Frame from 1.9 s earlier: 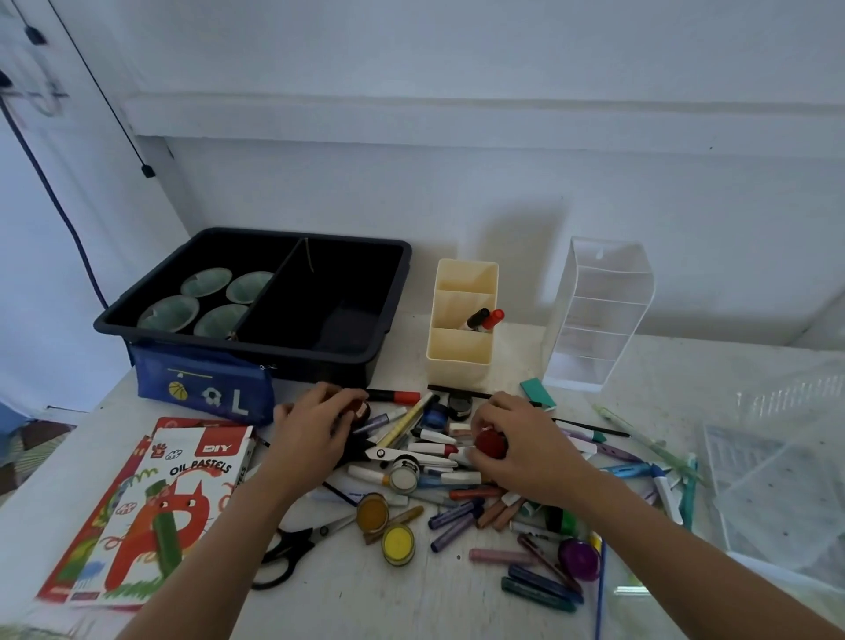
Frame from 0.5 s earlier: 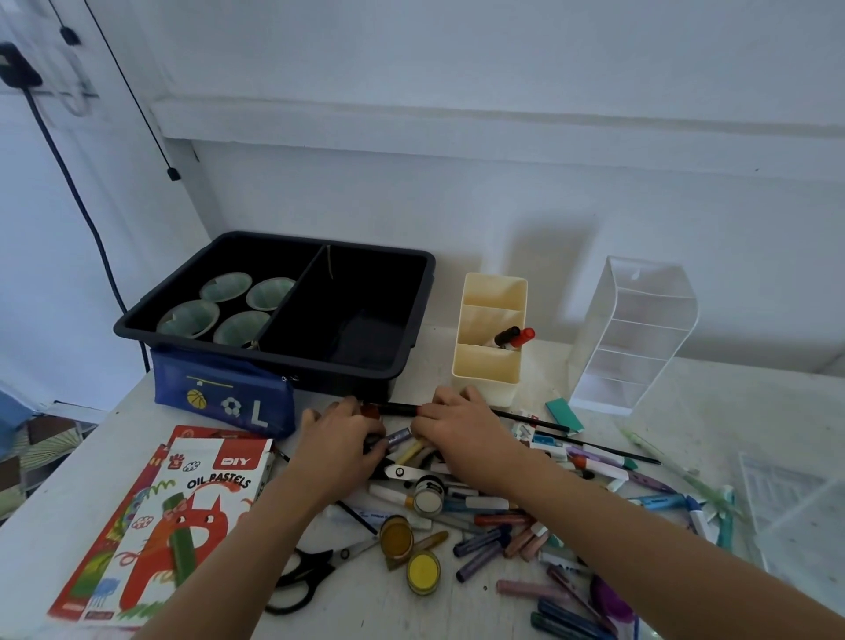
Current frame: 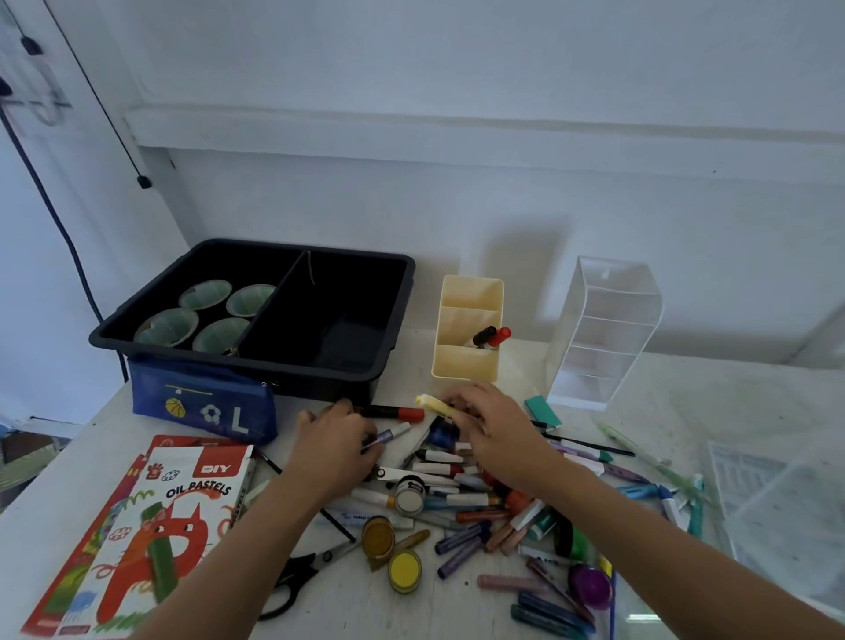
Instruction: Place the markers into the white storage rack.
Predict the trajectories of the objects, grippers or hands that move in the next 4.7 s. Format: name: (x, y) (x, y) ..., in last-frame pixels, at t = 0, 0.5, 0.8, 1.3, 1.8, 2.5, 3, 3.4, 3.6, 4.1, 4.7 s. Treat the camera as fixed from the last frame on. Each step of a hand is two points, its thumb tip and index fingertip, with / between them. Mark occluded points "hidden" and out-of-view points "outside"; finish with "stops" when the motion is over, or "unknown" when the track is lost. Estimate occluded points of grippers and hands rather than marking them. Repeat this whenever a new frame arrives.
purple highlighter marker: (385, 437) (388, 433) (408, 408) (516, 378) (586, 341) (599, 313) (595, 314) hidden hidden hidden hidden
yellow highlighter marker: (440, 406) (483, 420) (483, 420) (588, 379) (655, 361) (649, 312) (621, 317) (618, 317) (613, 317) (604, 316) (602, 315)
left hand: (383, 434)/(376, 434) (392, 432)/(380, 429) (415, 424)/(405, 420) (509, 385)/(520, 365) (603, 347)/(593, 338) (616, 322)/(612, 304) (620, 326)/(607, 306) (604, 307)/(601, 270) (608, 306)/(602, 275) (604, 305)/(607, 285) (602, 309)/(604, 278)
right hand: (455, 413)/(436, 402) (470, 401)/(458, 396) (465, 409)/(466, 399) (586, 363)/(569, 361) (667, 355)/(668, 340) (652, 321)/(656, 307) (624, 325)/(624, 312) (618, 322)/(616, 310) (612, 321)/(610, 310) (605, 317)/(600, 306) (601, 321)/(600, 308)

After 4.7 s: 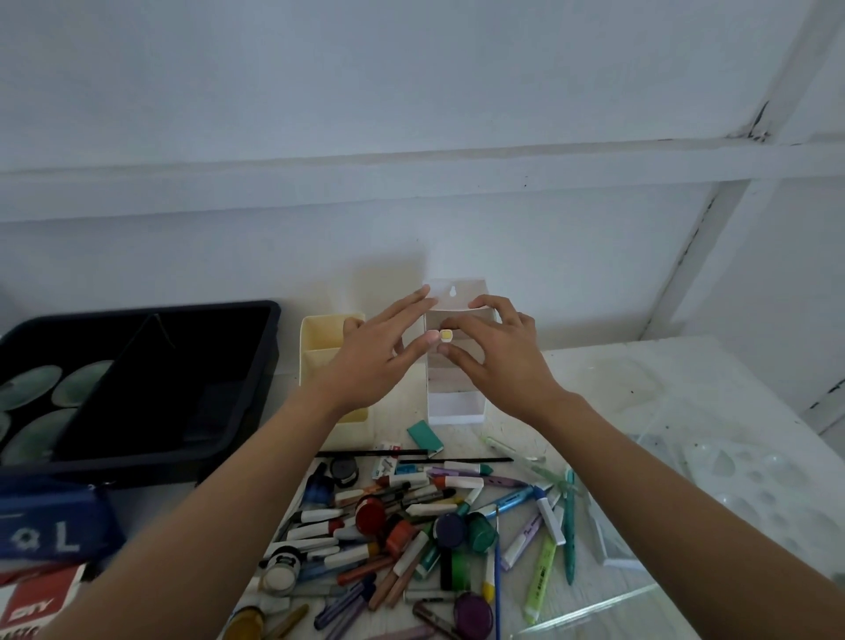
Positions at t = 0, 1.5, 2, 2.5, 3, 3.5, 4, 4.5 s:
orange highlighter marker: hidden hidden hidden hidden hidden (349, 490) (348, 465) (428, 392)
beige highlighter marker: hidden hidden hidden hidden hidden hidden (389, 463) (474, 399)
red paint pot: (371, 515) (326, 533) hidden hidden hidden hidden (301, 578) (301, 578)
orange paint pot: (399, 536) (402, 528) hidden hidden hidden hidden (421, 534) (421, 534)
left hand: (438, 332)/(441, 300) (342, 582)/(331, 575) (319, 568)/(301, 573) (346, 498)/(355, 458) (348, 495)/(342, 489) (345, 493)/(343, 487) (349, 449)/(352, 440) (430, 371)/(411, 364)
right hand: (444, 343)/(444, 329) (412, 511)/(402, 493) (393, 543)/(394, 533) (372, 518)/(360, 503) (374, 513)/(367, 491) (383, 516)/(370, 490) (398, 465)/(390, 466) (470, 379)/(473, 356)

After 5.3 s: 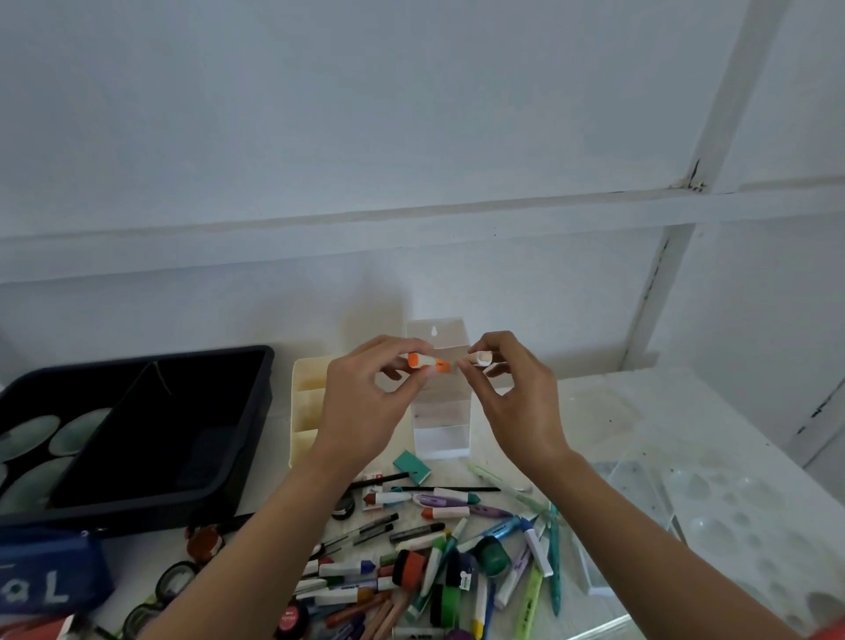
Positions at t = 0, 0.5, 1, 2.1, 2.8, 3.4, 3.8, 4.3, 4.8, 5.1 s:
orange highlighter marker: (428, 363) (441, 360) (438, 373) stops
beige highlighter marker: (475, 359) (467, 370) (463, 374) hidden (451, 371) stops
large black-handled scissors: (173, 609) (173, 609) (173, 609) (173, 609) (173, 609) (173, 609) (173, 609) (236, 590) (211, 544) (213, 546)
left hand: (431, 367)/(430, 351) (436, 367)/(450, 346) (444, 377)/(447, 335) (436, 365)/(424, 343) (387, 422)/(384, 403) outside/(242, 601) outside/(212, 612) (221, 597)/(236, 555) (186, 563)/(205, 540) (206, 557)/(216, 544)
right hand: (462, 363)/(474, 355) (454, 376)/(459, 360) (453, 381)/(458, 364) (450, 369)/(448, 370) (448, 418)/(447, 398) (306, 607)/(299, 570) outside/(272, 595) (302, 560)/(305, 538) (347, 524)/(338, 518) (346, 528)/(334, 514)

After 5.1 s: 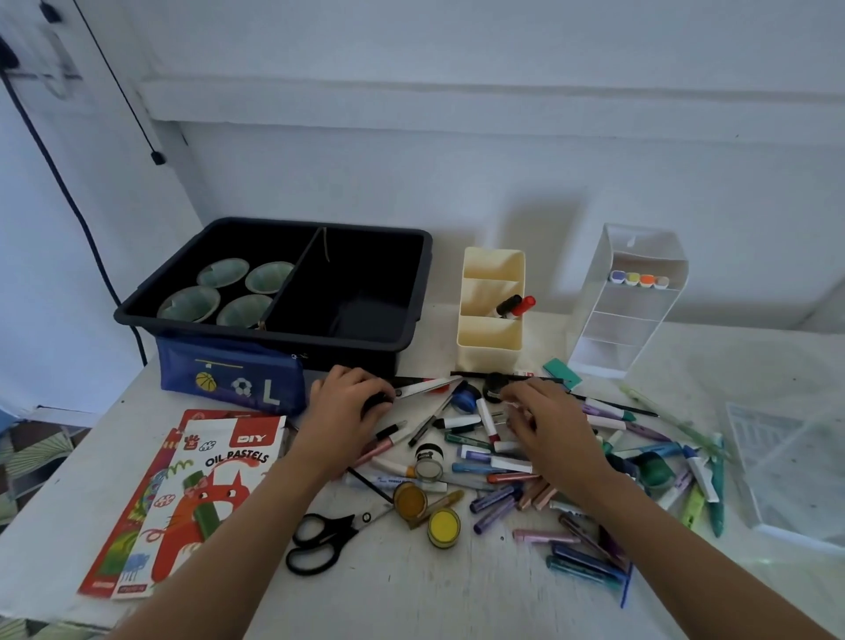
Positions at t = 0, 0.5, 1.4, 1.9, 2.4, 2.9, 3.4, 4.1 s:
pink highlighter marker: hidden hidden (347, 415) (403, 376) (536, 375) (721, 326) (749, 296) (686, 286)
lime green highlighter marker: hidden hidden (333, 417) (394, 371) (537, 401) (623, 325) (609, 323) (613, 313)
large black-handled scissors: (393, 393) (386, 419) (412, 437) (401, 438) stops
left hand: (387, 400)/(394, 392) (308, 399)/(335, 395) (347, 421)/(352, 392) (409, 377)/(402, 344) (549, 374)/(546, 369) (623, 315)/(623, 316) (599, 323)/(602, 304) (609, 321)/(618, 294)
right hand: (512, 409)/(499, 395) (434, 439)/(423, 423) (425, 418)/(431, 424) (395, 410)/(396, 394) (537, 401)/(527, 399) (717, 340)/(733, 326) (745, 286)/(749, 296) (680, 286)/(675, 282)

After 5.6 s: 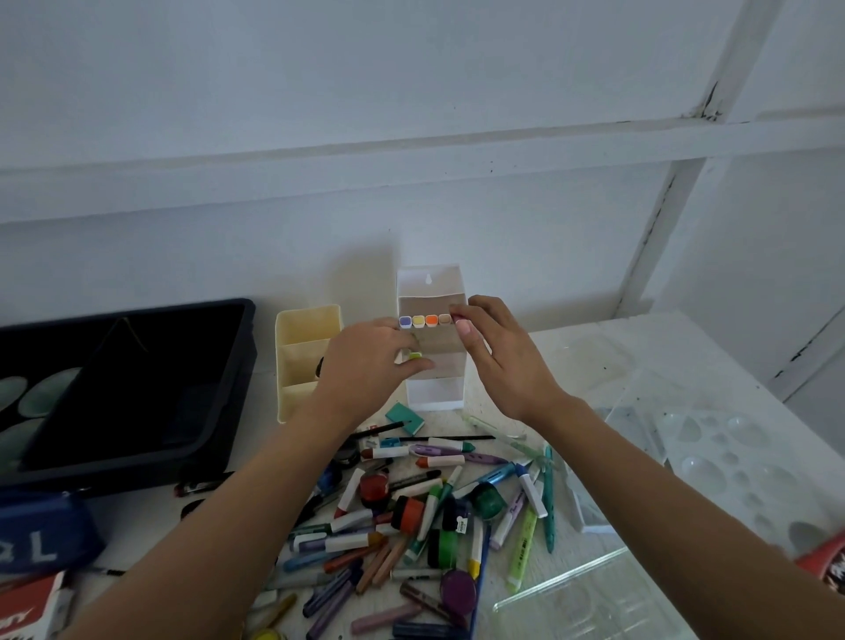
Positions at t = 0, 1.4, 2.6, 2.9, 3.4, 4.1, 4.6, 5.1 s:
teal eraser: (404, 418) (404, 418) (410, 415) (427, 399) (419, 393) stops
white eraser with red label: hidden hidden hidden hidden hidden (405, 426) (424, 414) (438, 405)
left hand: (437, 356)/(419, 354) (414, 350)/(413, 336) (392, 445)/(395, 425) (389, 443)/(391, 430) (401, 440)/(394, 439) (392, 423)/(415, 412) (409, 408)/(416, 401) (415, 410)/(421, 404)
right hand: (468, 319)/(450, 315) (459, 317)/(453, 314) (420, 428)/(417, 420) (442, 397)/(439, 396) (428, 404)/(429, 388) (412, 440)/(401, 421) (433, 434)/(438, 414) (449, 425)/(455, 421)

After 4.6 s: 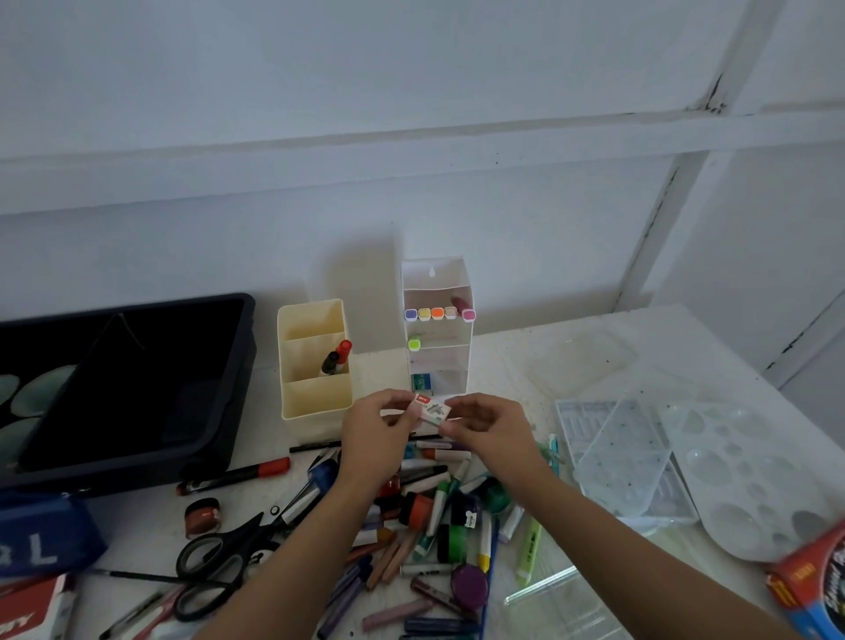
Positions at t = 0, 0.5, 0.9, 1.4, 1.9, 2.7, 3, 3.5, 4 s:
white eraser with red label: (430, 409) (444, 400) (432, 403) (426, 408) (453, 394) (442, 382) stops
left hand: (416, 403)/(423, 396) (421, 405)/(428, 400) (434, 426)/(451, 414) (406, 416)/(414, 399) (417, 384)/(409, 374) (412, 353)/(416, 352) (413, 361)/(414, 360) (500, 414)/(502, 425) (593, 456)/(582, 442)
right hand: (440, 429)/(445, 409) (455, 420)/(461, 416) (446, 414)/(449, 401) (437, 417)/(445, 410) (462, 403)/(465, 409) (448, 403)/(436, 391) (442, 401)/(436, 391) (548, 402)/(545, 393) (646, 462)/(653, 425)

